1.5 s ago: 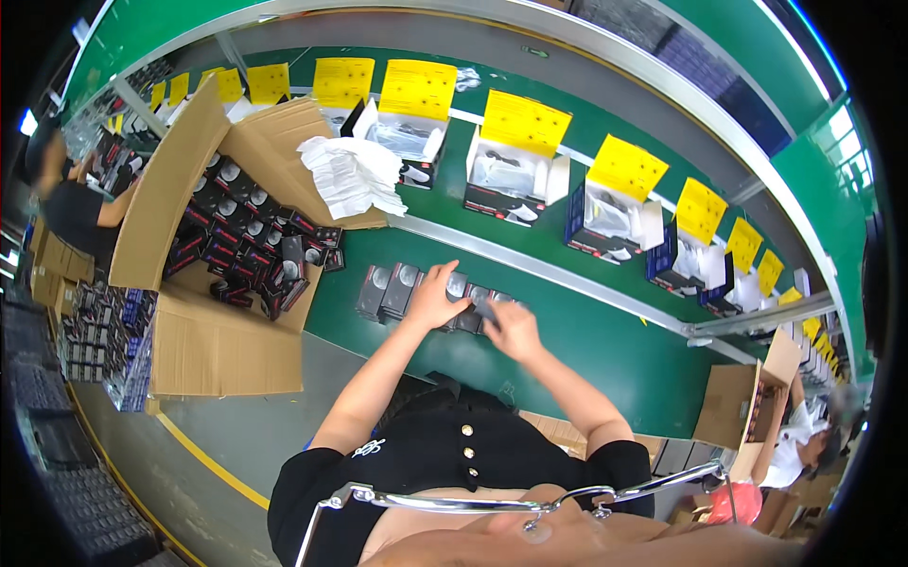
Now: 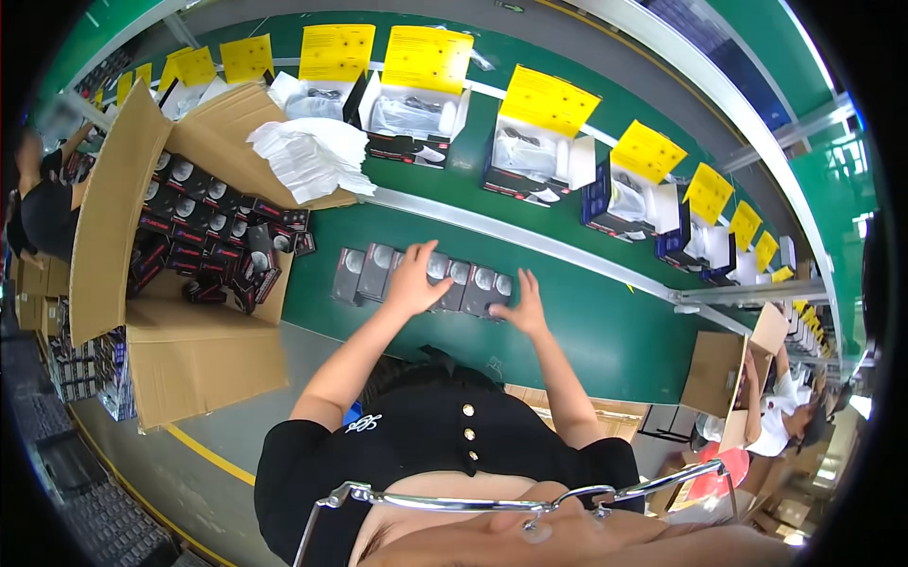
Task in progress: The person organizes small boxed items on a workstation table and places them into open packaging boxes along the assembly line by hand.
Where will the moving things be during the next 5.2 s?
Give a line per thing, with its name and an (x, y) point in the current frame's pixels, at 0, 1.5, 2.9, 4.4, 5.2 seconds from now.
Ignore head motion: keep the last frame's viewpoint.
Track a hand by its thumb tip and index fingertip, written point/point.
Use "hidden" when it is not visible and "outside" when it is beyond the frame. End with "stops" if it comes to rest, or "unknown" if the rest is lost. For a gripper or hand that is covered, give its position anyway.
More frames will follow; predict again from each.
small black product box: (480, 289) (444, 275) (381, 251) hidden hidden
left hand: (450, 282)/(434, 243) (421, 254)/(407, 227) (359, 236)/(351, 214) (330, 233)/(324, 211) (519, 228)/(507, 228)
right hand: (493, 309)/(520, 268) (455, 318)/(462, 246) (373, 293)/(403, 214) (345, 185)/(353, 161) (492, 286)/(496, 264)

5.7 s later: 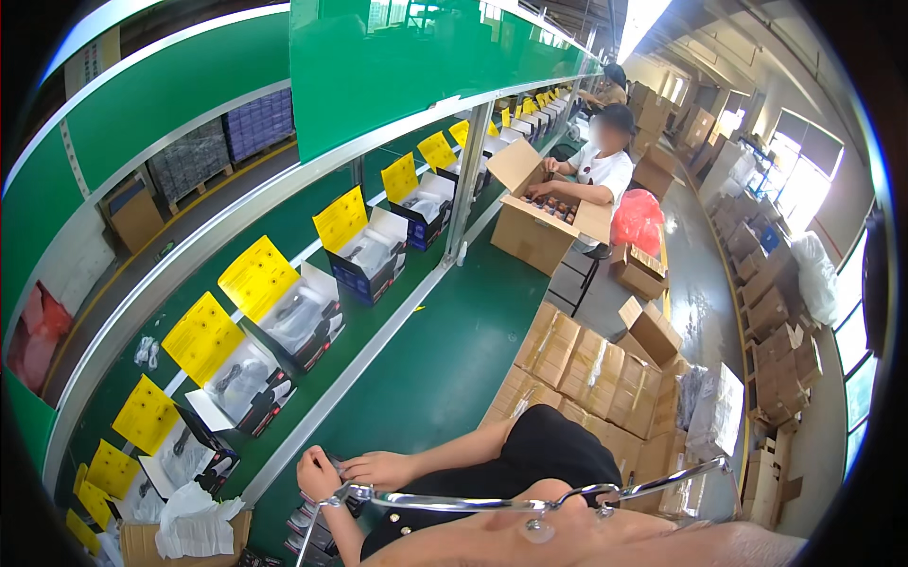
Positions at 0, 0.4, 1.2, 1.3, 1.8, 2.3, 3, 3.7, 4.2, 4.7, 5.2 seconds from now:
small black product box: hidden hidden (245, 387) (228, 406) (233, 388) (298, 367) (350, 388) (275, 361) (292, 367) hidden hidden
small black product box: hidden hidden hidden hidden (328, 523) (328, 523) (328, 523) (328, 523) (328, 523) (325, 543) outside
left hand: (318, 448)/(318, 452) (324, 450)/(321, 453) (339, 448)/(339, 441) (343, 447)/(343, 442) (285, 435)/(280, 431) (279, 415)/(260, 402) (299, 394)/(279, 382) (283, 407)/(281, 399) (278, 385)/(273, 371) (319, 471)/(304, 463) (327, 516)/(293, 510)
right hand: (371, 489)/(351, 482) (377, 492)/(356, 485) (252, 389)/(240, 375) (235, 405)/(221, 393) (235, 389)/(224, 381) (304, 365)/(295, 352) (354, 386)/(347, 372) (283, 359)/(271, 352) (289, 374)/(276, 369) (313, 375)/(311, 371) (374, 499)/(327, 481)

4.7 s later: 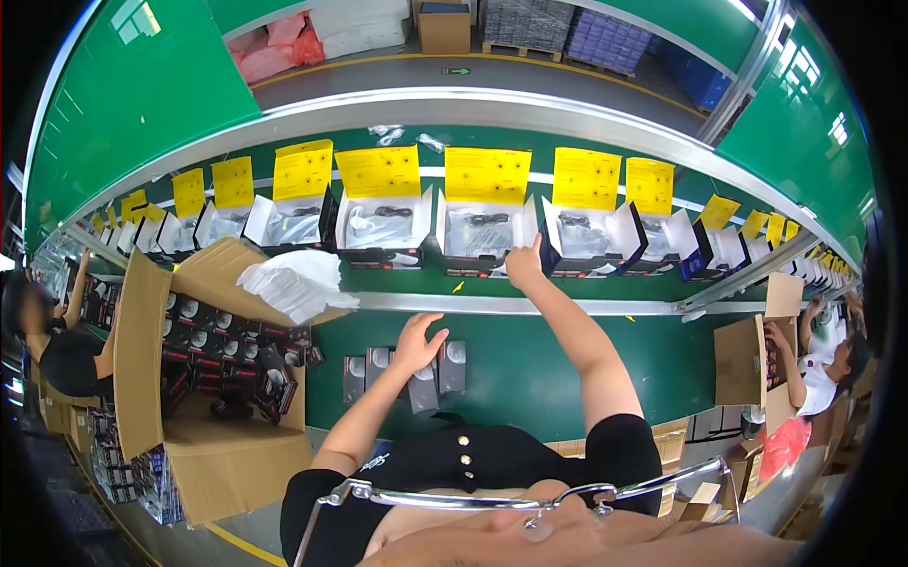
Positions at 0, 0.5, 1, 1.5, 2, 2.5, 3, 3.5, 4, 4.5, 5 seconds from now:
small black product box: (423, 387) (389, 391) (441, 291) (437, 239) hidden hidden hidden hidden hidden hidden hidden
small black product box: hidden hidden hidden (419, 380) (419, 380) (417, 365) (397, 208) hidden hidden hidden hidden
left hand: (445, 331)/(441, 314) (414, 366)/(395, 334) (431, 409)/(429, 348) (433, 413)/(428, 360) (434, 414)/(427, 360) (428, 389)/(396, 325) (452, 381)/(432, 351) (438, 398)/(426, 366) (427, 380)/(419, 354) (481, 340)/(472, 327) (515, 356)/(507, 346)
right hand: (514, 266)/(514, 263) (456, 393)/(446, 344) (480, 285)/(479, 263) (463, 236)/(457, 218) (481, 259)/(480, 249) (444, 373)/(402, 351) (404, 211)/(402, 189) (410, 232)/(411, 228) (425, 285)/(418, 268) (482, 388)/(473, 358) (509, 406)/(506, 381)

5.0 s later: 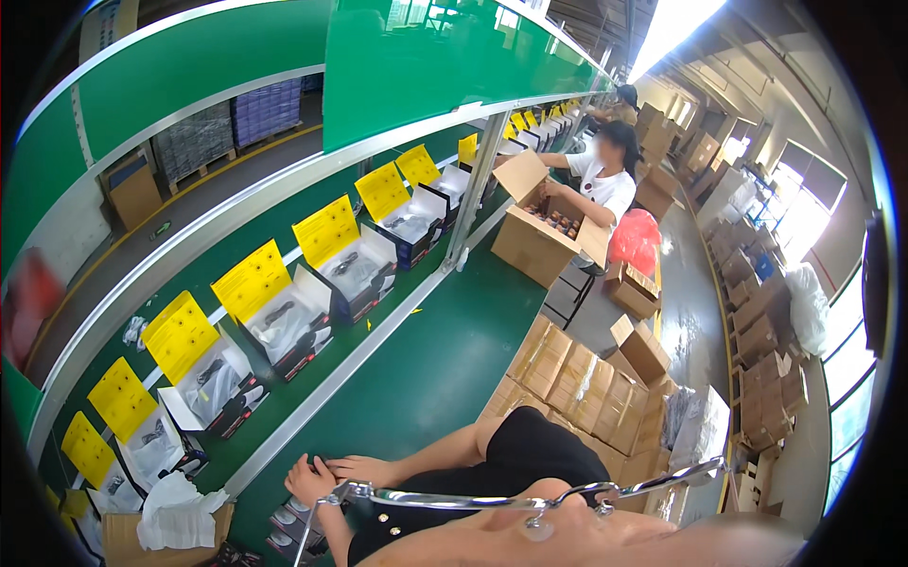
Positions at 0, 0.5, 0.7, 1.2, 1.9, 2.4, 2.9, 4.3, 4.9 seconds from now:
small black product box: hidden hidden hidden (224, 411) (191, 432) (195, 437) hidden hidden hidden
left hand: (317, 459)/(307, 456) (335, 464)/(324, 461) (332, 473)/(321, 471) (301, 476)/(294, 472) (297, 487)/(291, 483) (290, 493)/(283, 489) (283, 502)/(276, 498) (251, 518)/(250, 514) (242, 528)/(240, 523)
right hand: (355, 492)/(333, 479) (384, 501)/(357, 487) (384, 509)/(354, 498) (236, 405)/(227, 386) (191, 429)/(183, 423) (197, 435)/(195, 435) (222, 441)/(217, 431) (301, 537)/(280, 531) (291, 547)/(271, 543)

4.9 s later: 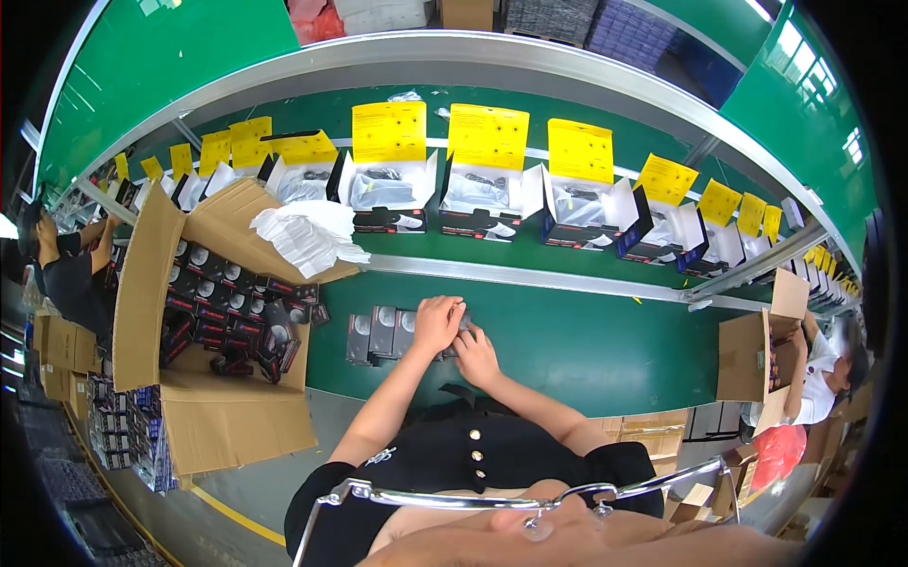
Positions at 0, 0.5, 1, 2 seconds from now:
small black product box: (457, 335) (444, 330) (459, 276) hidden
left hand: (462, 305)/(460, 301) (439, 300)/(442, 294) (424, 297)/(430, 292) (403, 302)/(407, 296)
right hand: (461, 356)/(454, 338) (458, 360)/(445, 334) (462, 281)/(464, 255) (445, 220)/(445, 216)

